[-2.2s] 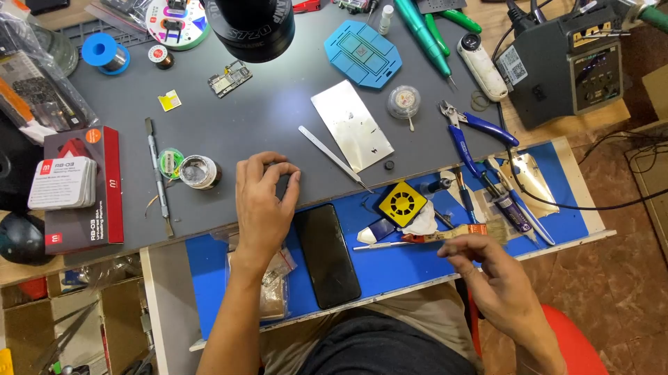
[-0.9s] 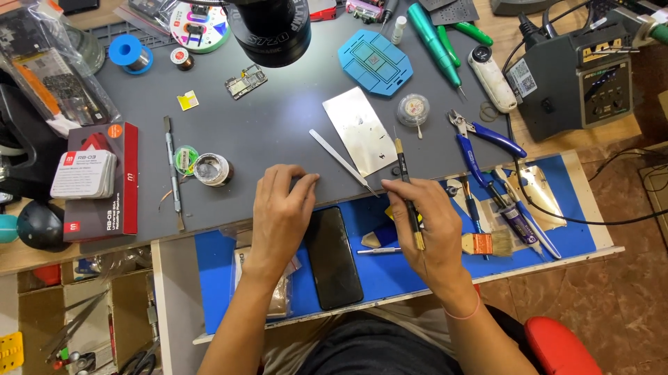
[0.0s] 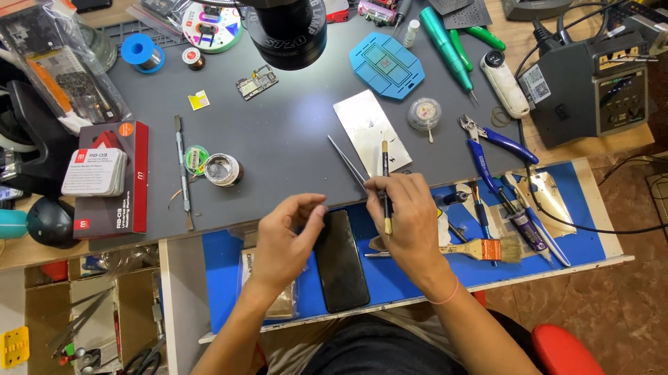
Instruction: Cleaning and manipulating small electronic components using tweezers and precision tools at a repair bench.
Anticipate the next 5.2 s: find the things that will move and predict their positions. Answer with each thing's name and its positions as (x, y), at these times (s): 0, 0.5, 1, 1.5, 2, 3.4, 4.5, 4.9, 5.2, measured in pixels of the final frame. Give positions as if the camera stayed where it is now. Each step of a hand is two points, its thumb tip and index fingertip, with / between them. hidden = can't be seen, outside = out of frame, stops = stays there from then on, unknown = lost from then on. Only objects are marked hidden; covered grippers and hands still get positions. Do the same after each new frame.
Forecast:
metal tweezers: (351, 167) (311, 199) (274, 203) (278, 202) (280, 202) (292, 178) (293, 178) (275, 171) (275, 162)
black and brass precision knife: (386, 187) (373, 230) (410, 220) (409, 221) (410, 221) (434, 203) (436, 204) (415, 178) (388, 176)
left hand: (320, 211)/(324, 199) (333, 208)/(341, 202) (301, 200)/(295, 186) (303, 198)/(298, 182) (304, 196)/(300, 182) (314, 171)/(314, 167) (314, 171)/(314, 169) (304, 163)/(302, 159) (300, 160)/(300, 154)
right hand: (373, 190)/(367, 186) (352, 231)/(346, 231) (392, 222)/(387, 216) (392, 221)/(385, 215) (393, 221)/(387, 214) (413, 182)/(412, 172) (415, 181)/(414, 170) (393, 166)/(387, 157) (353, 165)/(355, 151)

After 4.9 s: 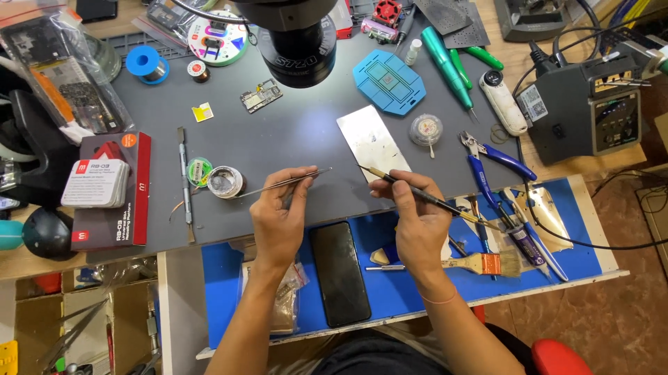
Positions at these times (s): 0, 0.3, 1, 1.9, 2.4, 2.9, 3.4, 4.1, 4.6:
black and brass precision knife: (420, 194) (392, 191) (371, 196) (371, 194) (371, 194) (370, 193) (370, 193) (371, 194) (442, 218)
right hand: (398, 182)/(391, 172) (357, 179)/(360, 166) (343, 184)/(342, 171) (344, 183)/(341, 169) (343, 183)/(341, 170) (342, 183)/(341, 171) (342, 183)/(341, 170) (343, 184)/(341, 170) (414, 196)/(413, 185)

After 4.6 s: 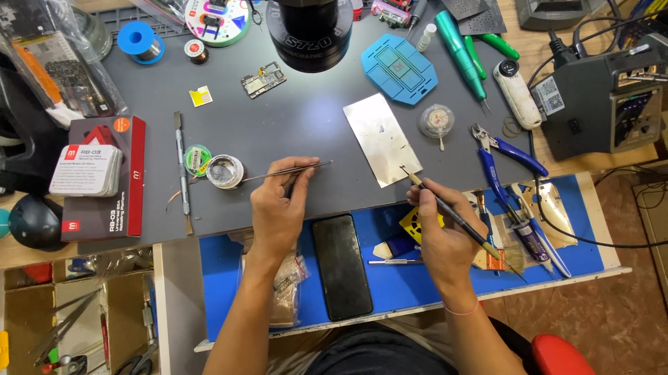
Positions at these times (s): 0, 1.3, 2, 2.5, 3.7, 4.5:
black and brass precision knife: (453, 215) (449, 212) (379, 190) stops
right hand: (423, 191)/(423, 179) (423, 188)/(424, 176) (351, 176)/(349, 164) stops

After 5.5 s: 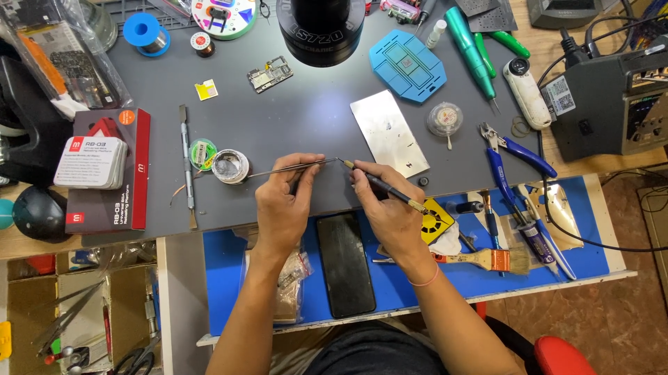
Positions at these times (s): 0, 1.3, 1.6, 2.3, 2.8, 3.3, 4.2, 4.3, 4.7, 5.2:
black and brass precision knife: (384, 185) (384, 185) (386, 187) (387, 187) (416, 211) (454, 218) (455, 208) (455, 210) (390, 189) (384, 184)
right hand: (354, 172)/(354, 159) (355, 173)/(354, 160) (358, 172)/(357, 158) (359, 172)/(359, 159) (385, 187)/(382, 176) (424, 195)/(426, 184) (429, 186)/(430, 174) (429, 185)/(429, 175) (358, 175)/(357, 163) (354, 172)/(354, 161)

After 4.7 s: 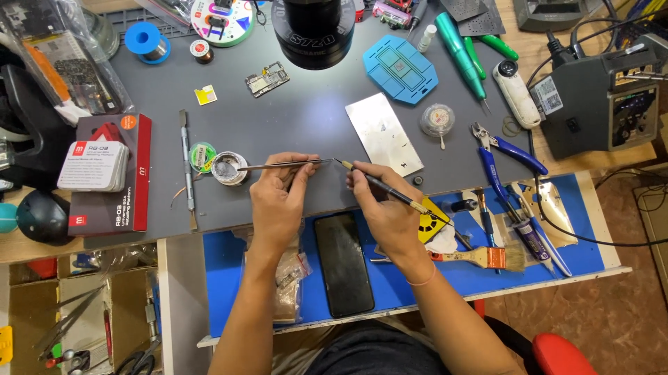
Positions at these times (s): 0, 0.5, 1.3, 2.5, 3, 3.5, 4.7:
black and brass precision knife: (384, 186) (379, 182) (378, 182) (379, 183) (378, 183) (380, 182) (395, 252)
right hand: (353, 173)/(352, 162) (350, 171)/(349, 160) (350, 170)/(349, 159) (350, 171)/(348, 160) (350, 171)/(348, 160) (350, 170)/(350, 159) (413, 256)/(431, 269)

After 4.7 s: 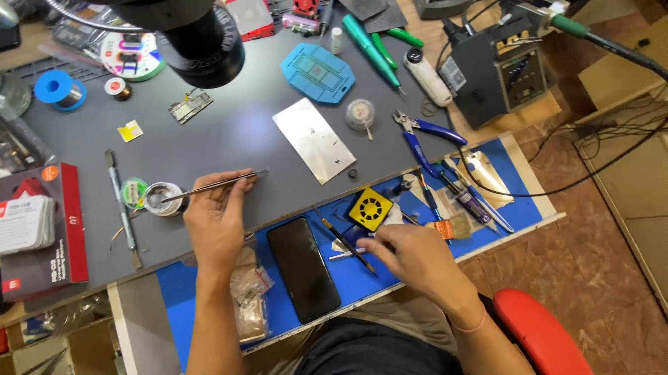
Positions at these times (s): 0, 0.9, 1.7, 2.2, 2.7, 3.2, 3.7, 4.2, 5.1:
metal tweezers: (214, 185) (191, 201) (189, 214) (186, 212) (186, 209) (173, 204) stops
yellow and blue UV lamp: (369, 209) (369, 212) (376, 218) (336, 198) (260, 166) (240, 176) stops
left hand: (242, 181)/(238, 175) (221, 190)/(215, 185) (218, 207)/(208, 194) (213, 204)/(209, 196) (213, 206)/(209, 195) (208, 203)/(189, 193) stops
right hand: (361, 247)/(381, 255) (366, 212)/(368, 191) (367, 242)/(381, 196) (355, 195)/(318, 193) (244, 181)/(249, 146) (223, 176)/(235, 165) (226, 182)/(237, 164) stops

